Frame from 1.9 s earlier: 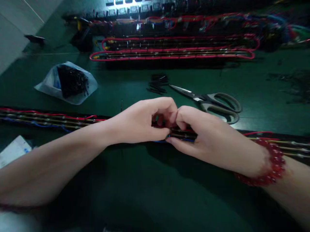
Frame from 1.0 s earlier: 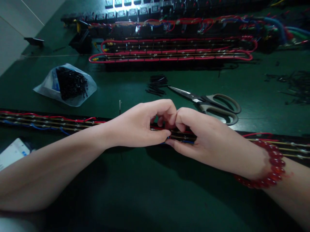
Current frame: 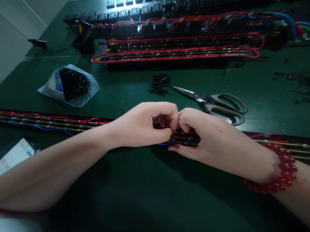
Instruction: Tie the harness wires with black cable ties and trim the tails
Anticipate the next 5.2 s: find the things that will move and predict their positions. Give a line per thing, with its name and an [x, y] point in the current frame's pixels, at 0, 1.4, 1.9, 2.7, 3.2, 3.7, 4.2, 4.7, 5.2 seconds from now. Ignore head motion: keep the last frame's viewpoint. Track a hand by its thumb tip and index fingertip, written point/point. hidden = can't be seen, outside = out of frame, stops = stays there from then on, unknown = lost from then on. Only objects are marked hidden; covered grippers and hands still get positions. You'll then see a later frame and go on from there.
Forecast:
left hand: [165, 129]/[170, 132] [167, 130]/[169, 133] [167, 129]/[169, 134] [167, 128]/[173, 127] [167, 130]/[173, 131] [169, 130]/[171, 135] [167, 128]/[170, 134] [165, 130]/[168, 134] [166, 130]/[170, 131]
right hand: [171, 143]/[188, 135] [170, 143]/[185, 136] [170, 142]/[183, 136] [171, 141]/[177, 144] [171, 142]/[178, 145] [170, 141]/[183, 148] [172, 141]/[176, 145] [173, 138]/[183, 147] [173, 138]/[176, 143]

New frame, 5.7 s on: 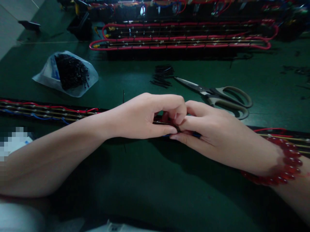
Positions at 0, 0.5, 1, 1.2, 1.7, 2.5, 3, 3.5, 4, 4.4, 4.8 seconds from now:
left hand: [170, 126]/[177, 124] [172, 126]/[178, 126] [172, 123]/[179, 126] [174, 124]/[177, 127] [175, 122]/[175, 123] [175, 120]/[176, 123] [175, 118]/[175, 122] [175, 116]/[175, 120] [174, 120]/[176, 124] [175, 120]/[179, 122] [178, 121]/[181, 122]
right hand: [174, 131]/[176, 135] [171, 134]/[177, 134] [171, 133]/[181, 136] [172, 131]/[177, 135] [175, 127]/[179, 131] [176, 126]/[180, 130] [178, 128]/[180, 134] [177, 129]/[178, 134] [177, 124]/[179, 130] [176, 128]/[177, 131] [176, 129]/[179, 134]

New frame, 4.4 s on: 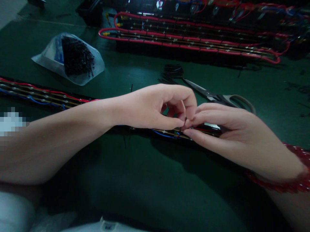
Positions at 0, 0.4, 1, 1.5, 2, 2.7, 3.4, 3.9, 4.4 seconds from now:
left hand: [182, 121]/[187, 124] [186, 123]/[188, 124] [183, 122]/[186, 128] [181, 121]/[179, 127] [184, 123]/[174, 121] [185, 123]/[176, 121] [176, 128]/[173, 133] [171, 143]/[175, 149] [171, 151]/[178, 153]
right hand: [183, 129]/[182, 132] [182, 130]/[184, 137] [182, 132]/[180, 135] [182, 134]/[181, 138] [181, 134]/[180, 138] [182, 134]/[181, 138] [181, 134]/[179, 139] [176, 139]/[173, 136] [178, 137]/[176, 137]

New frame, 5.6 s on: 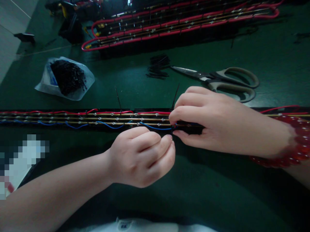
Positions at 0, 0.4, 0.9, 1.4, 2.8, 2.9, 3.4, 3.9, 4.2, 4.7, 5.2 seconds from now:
left hand: [170, 148]/[175, 148] [171, 145]/[170, 146] [170, 148]/[175, 150] [170, 149]/[175, 151] [171, 145]/[176, 144] [170, 146]/[175, 143] [171, 146]/[174, 146] [173, 147]/[173, 146] [172, 149]/[171, 147] [170, 145]/[172, 149] [177, 157]/[173, 156]
right hand: [177, 125]/[175, 127] [178, 123]/[175, 127] [177, 124]/[177, 127] [175, 123]/[175, 126] [175, 122]/[174, 126] [175, 122]/[175, 126] [175, 121]/[175, 126] [175, 121]/[174, 125] [175, 122]/[176, 127] [176, 123]/[178, 128] [198, 124]/[198, 121]

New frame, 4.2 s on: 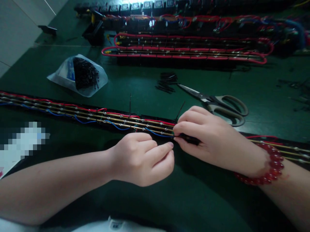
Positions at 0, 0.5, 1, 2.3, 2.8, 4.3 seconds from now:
grey-handled scissors: [214, 103] [214, 103] [214, 103] hidden [217, 116] [206, 128]
left hand: [171, 156]/[169, 155] [169, 153]/[170, 157] [174, 165]/[170, 163] [172, 161]/[168, 161] stops
right hand: [176, 133]/[176, 137] [177, 134]/[177, 138] [195, 138]/[195, 135] unknown

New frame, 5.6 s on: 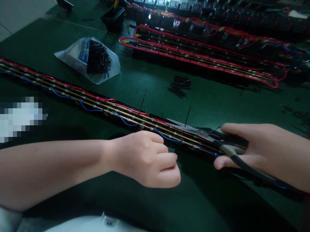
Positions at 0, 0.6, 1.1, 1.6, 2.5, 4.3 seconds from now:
grey-handled scissors: [215, 139] [215, 138] [215, 135] [214, 133] [191, 127] [194, 154]
black cable tie: [186, 121] [177, 114] [169, 109] stops
left hand: [176, 164]/[169, 166] [176, 165]/[170, 166] [176, 165]/[170, 166] [176, 166]/[170, 166] [179, 163]/[171, 164] [179, 172]/[172, 171]
right hand: [202, 157]/[221, 147] [203, 155]/[227, 146] [203, 151]/[226, 142] [203, 151]/[224, 142] [176, 140]/[202, 136] [193, 167]/[212, 165]

